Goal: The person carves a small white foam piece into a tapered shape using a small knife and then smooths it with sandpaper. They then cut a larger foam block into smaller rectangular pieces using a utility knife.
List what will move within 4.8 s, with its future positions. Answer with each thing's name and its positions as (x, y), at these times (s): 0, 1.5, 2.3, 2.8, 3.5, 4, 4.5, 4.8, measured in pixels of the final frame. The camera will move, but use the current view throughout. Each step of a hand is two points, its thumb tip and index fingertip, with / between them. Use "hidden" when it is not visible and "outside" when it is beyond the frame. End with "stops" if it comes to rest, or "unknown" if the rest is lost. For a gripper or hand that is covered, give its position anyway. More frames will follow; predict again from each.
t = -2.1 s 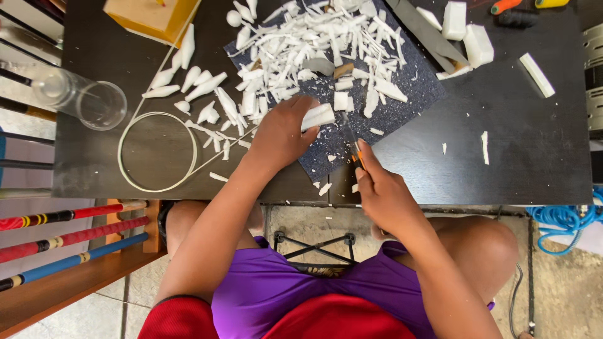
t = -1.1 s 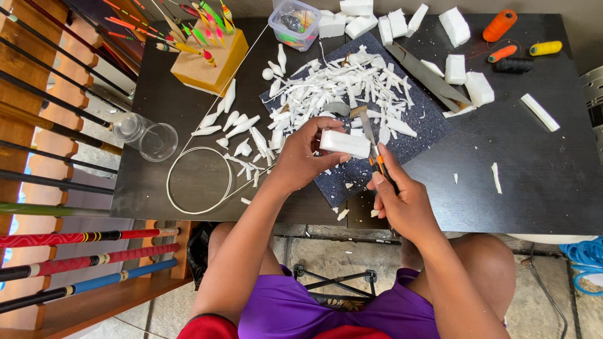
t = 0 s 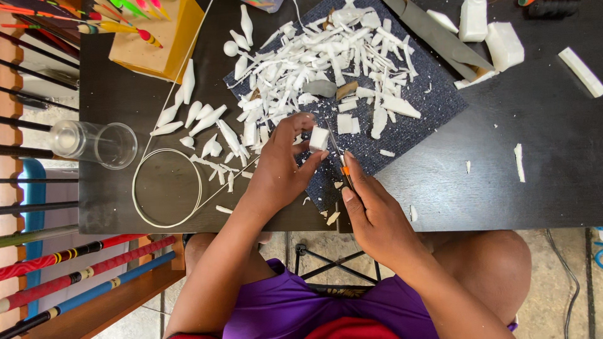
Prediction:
utility knife with orange slider: (344, 168) (342, 169) (345, 170) (338, 160) (338, 159) (337, 157) (342, 166) (355, 179)
left hand: (324, 151)/(308, 122) (322, 147)/(320, 144) (321, 146)/(313, 144) (323, 147)/(315, 146) (324, 145)/(314, 146) (322, 145)/(311, 146) (323, 144)/(312, 144) (329, 148)/(311, 136)
right hand: (346, 187)/(345, 145) (346, 191)/(341, 150) (349, 186)/(344, 147) (342, 178)/(337, 139) (345, 186)/(341, 150) (346, 184)/(339, 150) (353, 192)/(343, 163) (366, 202)/(357, 170)

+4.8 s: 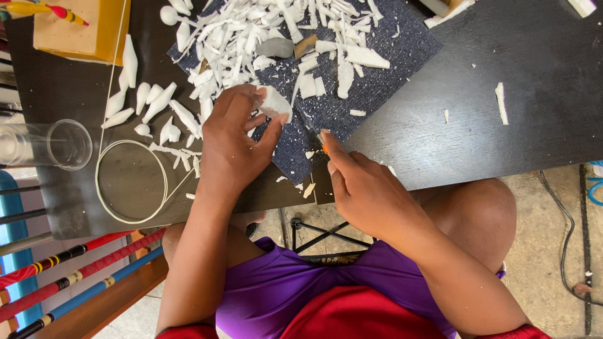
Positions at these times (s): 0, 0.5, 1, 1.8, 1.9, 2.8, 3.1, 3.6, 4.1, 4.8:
utility knife with orange slider: (322, 145) (316, 139) (308, 142) (289, 130) (292, 134) (290, 124) (298, 138) (302, 145) (304, 148) (316, 150)
left hand: (287, 114)/(264, 103) (263, 118)/(262, 105) (265, 113)/(259, 112) (264, 112)/(259, 119) (265, 112)/(260, 119) (267, 107)/(260, 115) (265, 108)/(259, 115) (264, 109)/(259, 116) (265, 109)/(259, 117) (271, 112)/(253, 113)
right hand: (335, 168)/(324, 134) (323, 159)/(313, 115) (318, 168)/(303, 124) (302, 162)/(287, 118) (308, 169)/(291, 126) (304, 155)/(293, 116) (314, 169)/(301, 130) (312, 167)/(303, 129) (317, 169)/(306, 134) (328, 173)/(319, 138)

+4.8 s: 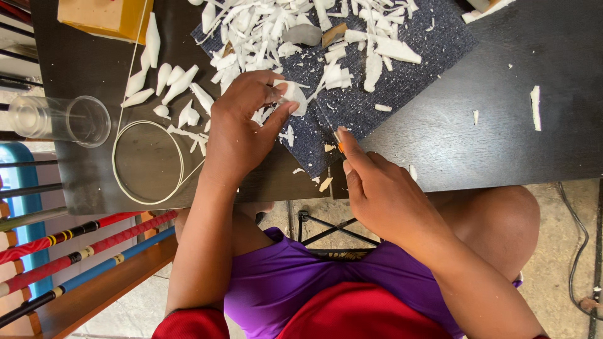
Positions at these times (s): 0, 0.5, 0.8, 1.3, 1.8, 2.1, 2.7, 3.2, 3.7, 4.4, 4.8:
utility knife with orange slider: (338, 143) (337, 136) (328, 143) (334, 135) (331, 137) (329, 138) (318, 125) (318, 128) (321, 133) (319, 129) (322, 136)
left hand: (297, 101)/(279, 101) (281, 104)/(276, 85) (284, 109)/(278, 90) (295, 110)/(285, 94) (295, 109)/(285, 101) (295, 109)/(285, 106) (295, 109)/(283, 107) (293, 109)/(281, 107) stops
right hand: (350, 167)/(341, 131) (342, 159)/(333, 113) (335, 165)/(325, 123) (340, 163)/(338, 118) (339, 165)/(333, 120) (338, 165)/(332, 121) (324, 150)/(319, 105) (324, 152)/(320, 110) (328, 159)/(322, 118) (325, 151)/(318, 110) (330, 161)/(322, 119)

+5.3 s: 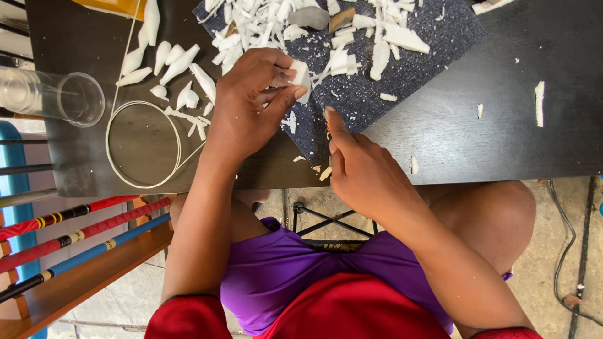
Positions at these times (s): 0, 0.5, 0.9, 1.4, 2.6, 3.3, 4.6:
small white foam block: (300, 79) (298, 77) (288, 76) (287, 74) (294, 79) (297, 77) (289, 77)
utility knife with orange slider: (326, 119) (335, 125) (344, 125) (334, 129) (341, 123) (334, 125) (315, 107)
left hand: (298, 88)/(289, 84) (290, 82)/(283, 75) (272, 71)/(271, 59) (270, 73)/(273, 47) (291, 83)/(289, 66) (298, 90)/(287, 81) (292, 87)/(286, 80)
right hand: (338, 153)/(329, 109) (347, 162)/(340, 119) (351, 152)/(348, 105) (340, 156)/(335, 112) (347, 149)/(345, 104) (338, 152)/(338, 107) (323, 134)/(317, 86)

